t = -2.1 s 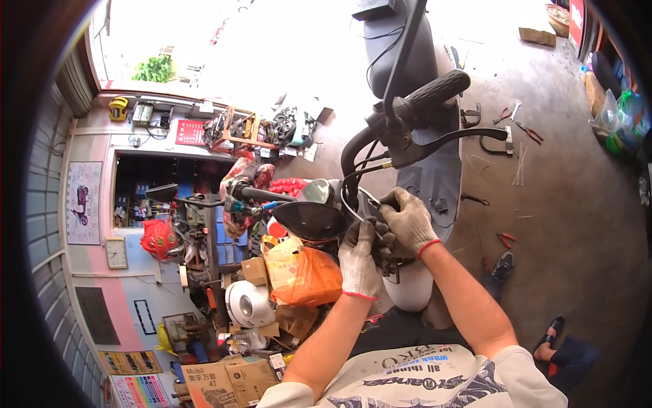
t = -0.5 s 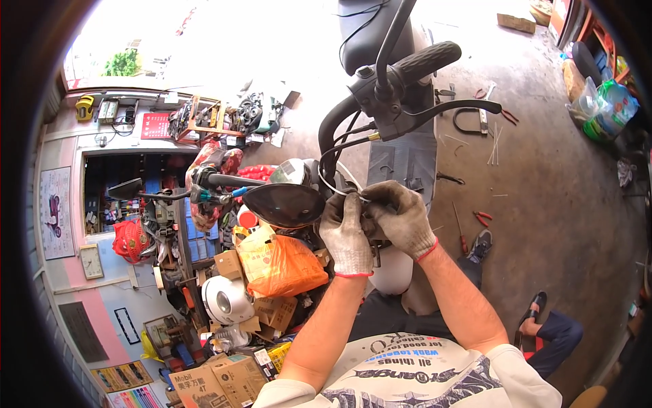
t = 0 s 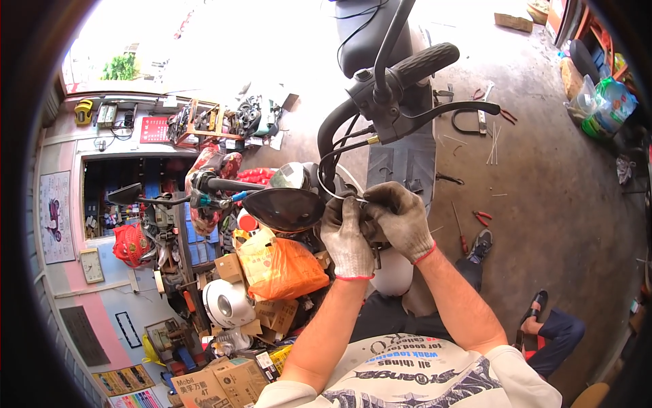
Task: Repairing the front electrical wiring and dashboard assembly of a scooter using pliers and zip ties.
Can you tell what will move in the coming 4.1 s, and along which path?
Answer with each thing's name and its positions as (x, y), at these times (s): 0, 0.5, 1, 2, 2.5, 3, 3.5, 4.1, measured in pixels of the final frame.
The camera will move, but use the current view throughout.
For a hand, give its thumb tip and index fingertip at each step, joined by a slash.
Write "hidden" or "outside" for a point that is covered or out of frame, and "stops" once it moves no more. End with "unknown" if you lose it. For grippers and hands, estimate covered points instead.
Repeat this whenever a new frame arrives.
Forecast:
white zip tie: (340, 187) (340, 186) (340, 187) (337, 184) (344, 183) (346, 183) (344, 184) (355, 199)
left hand: (350, 198)/(352, 197) (348, 200)/(351, 198) (350, 199)/(352, 198) (349, 201)/(352, 199) (363, 203)/(366, 200) (364, 198)/(371, 199) (366, 197)/(373, 200) (338, 182)/(347, 184)
right hand: (371, 209)/(369, 197) (369, 206)/(367, 195) (375, 207)/(372, 195) (368, 205)/(366, 192) (380, 202)/(378, 194) (381, 198)/(384, 192) (378, 200)/(378, 193) (398, 231)/(396, 221)

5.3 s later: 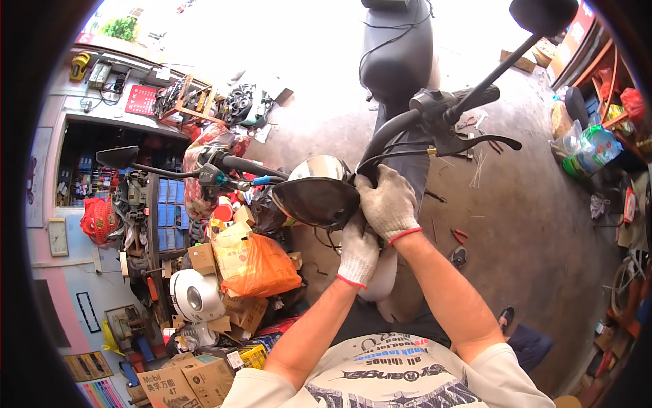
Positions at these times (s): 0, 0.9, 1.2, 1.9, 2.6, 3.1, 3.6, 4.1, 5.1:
white zip tie: hidden hidden hidden hidden (359, 194) (364, 197) (364, 198) (378, 218) (401, 251)
small red-handled cutting pliers: (458, 236) (458, 236) (458, 236) (455, 233) (414, 211) (386, 188) (384, 182) (394, 177) (418, 201)
left hand: (369, 220)/(374, 205) (370, 211)/(361, 195) (344, 217)/(343, 221) (365, 221)/(362, 210) (367, 214)/(372, 206) (362, 214)/(364, 230) (363, 216)/(364, 229) (365, 215)/(371, 227) (381, 263)/(388, 256)
right hand: (362, 177)/(369, 176) (353, 179)/(364, 182) (455, 229)/(456, 227) (457, 234)/(463, 233) (423, 222)/(416, 213) (402, 199)/(387, 188) (404, 192)/(393, 183) (400, 184)/(402, 175) (422, 211)/(424, 201)

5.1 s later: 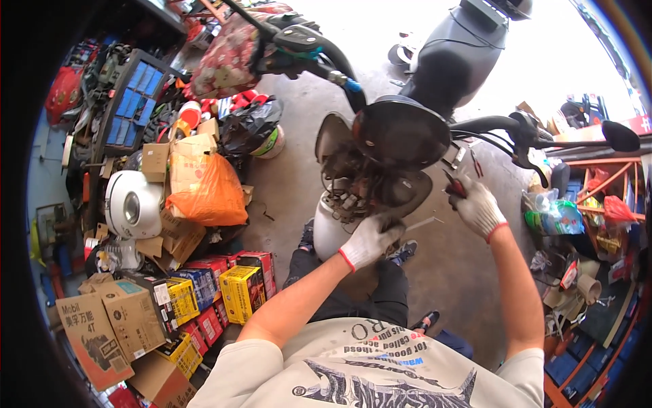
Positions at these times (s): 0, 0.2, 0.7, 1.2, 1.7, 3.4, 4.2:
white zip tie: (420, 223) (376, 252) (337, 244) hidden hidden hidden hidden
small red-handled cutting pliers: (454, 186) (448, 223) (353, 247) (350, 264) (380, 291) (384, 308) (374, 318)
scooter handlebar with dashboard housing: (401, 133) (401, 133) (401, 133) (401, 133) (401, 133) (420, 141) (355, 95)
left hand: (397, 228)/(401, 224) (362, 257)/(361, 254) (335, 267)/(336, 261) (303, 257)/(306, 255) (292, 236)/(294, 234) (253, 55)/(261, 49) outside
right hand: (455, 196)/(456, 187) (438, 232)/(437, 228) (341, 256)/(343, 255) (333, 269)/(335, 267) (371, 292)/(373, 290) (375, 311)/(378, 308) (367, 319)/(370, 319)

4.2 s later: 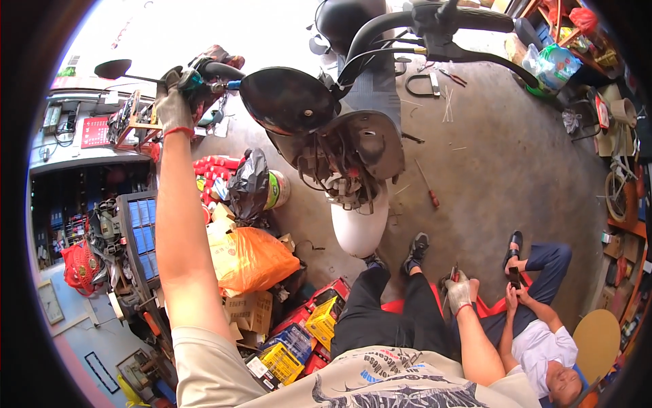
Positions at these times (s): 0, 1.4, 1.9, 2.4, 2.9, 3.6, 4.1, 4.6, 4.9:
small red-handled cutting pliers: (453, 275) (422, 252) (408, 252) (406, 231) (413, 225) hidden hidden hidden hidden
scooter handlebar with dashboard housing: (288, 100) (265, 95) (288, 103) stops
scooter wiring bundle with connectors: (341, 171) (341, 171) (341, 171) (341, 171) (341, 171) (338, 173) (338, 173) (331, 156) (330, 162)
left hand: (174, 72)/(180, 68) (174, 101)/(158, 106) (326, 223)/(322, 214) (338, 211)/(326, 201) (338, 214)/(328, 204) (345, 200)/(337, 187) (353, 196)/(333, 185) (337, 178)/(330, 171) (328, 181)/(324, 170)
right hand: (447, 281)/(450, 278) (419, 259)/(420, 256) (409, 255)/(410, 253) (408, 234)/(409, 233) (406, 196)/(413, 194) (363, 197)/(364, 176) (373, 192)/(371, 178) (371, 196)/(370, 179) (370, 206)/(368, 185)

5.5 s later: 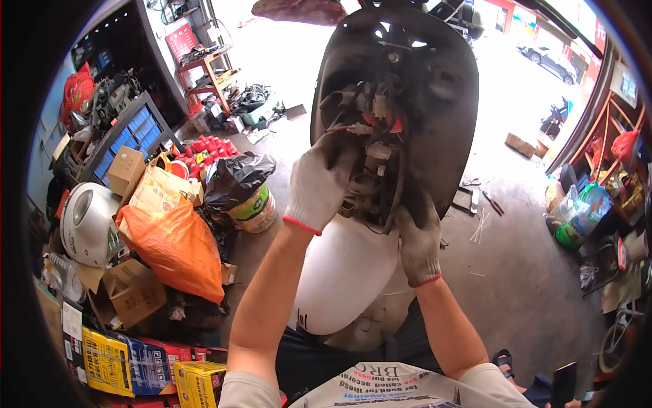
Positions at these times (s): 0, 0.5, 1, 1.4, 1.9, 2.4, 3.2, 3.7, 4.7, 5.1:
scooter wiring bundle with connectors: (369, 120) (364, 119) (364, 119) (367, 122) (365, 125) (357, 121) (354, 120) (343, 116) (355, 135) hidden
left hand: (350, 151)/(349, 138) (322, 173)/(322, 160) (332, 183)/(335, 166) (363, 153)/(368, 143) (362, 154)/(370, 146) (370, 148)/(377, 138) (370, 148)/(377, 138) (358, 145)/(364, 135) (369, 161)/(369, 149) (343, 199)/(322, 185)
right hand: (403, 206)/(410, 183) (400, 205)/(406, 181) (403, 207)/(404, 183) (400, 202)/(400, 179) (350, 205)/(378, 175) (331, 217)/(338, 198) (346, 221)/(357, 198) (465, 278)/(467, 272) (475, 264)/(474, 264) (468, 261)/(470, 257)

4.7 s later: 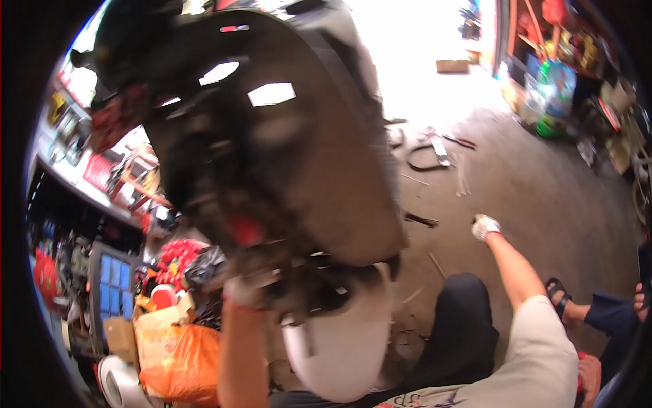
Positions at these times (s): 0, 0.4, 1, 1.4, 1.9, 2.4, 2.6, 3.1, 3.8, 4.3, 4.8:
white zip tie: hidden (459, 180) (456, 189) (464, 203) (483, 196) (393, 298) (368, 285) (339, 280) (327, 266) (320, 259) hidden
scooter wiring bundle with connectors: (239, 240) hidden hidden hidden (243, 232) (252, 218) (254, 215) (244, 229) (250, 220) (243, 238) (240, 230)
left hand: (283, 241)/(278, 220) (282, 302)/(255, 296) (284, 332)/(254, 341) (276, 277)/(259, 271) (263, 236)/(269, 221) (279, 226)/(282, 207) (272, 218)/(275, 197) (266, 236)/(275, 204) (292, 240)/(283, 206) (281, 263)/(273, 227) (254, 246)/(253, 232)
right hand: (476, 223)/(475, 222) (467, 216)/(468, 211) (458, 212)/(460, 209) (460, 230)/(457, 231) (476, 253)/(468, 253) (435, 338)/(421, 337) (417, 335)/(404, 335) (365, 316)/(352, 320) (343, 300)/(334, 305) (322, 283)/(311, 285) (319, 263)/(313, 256)

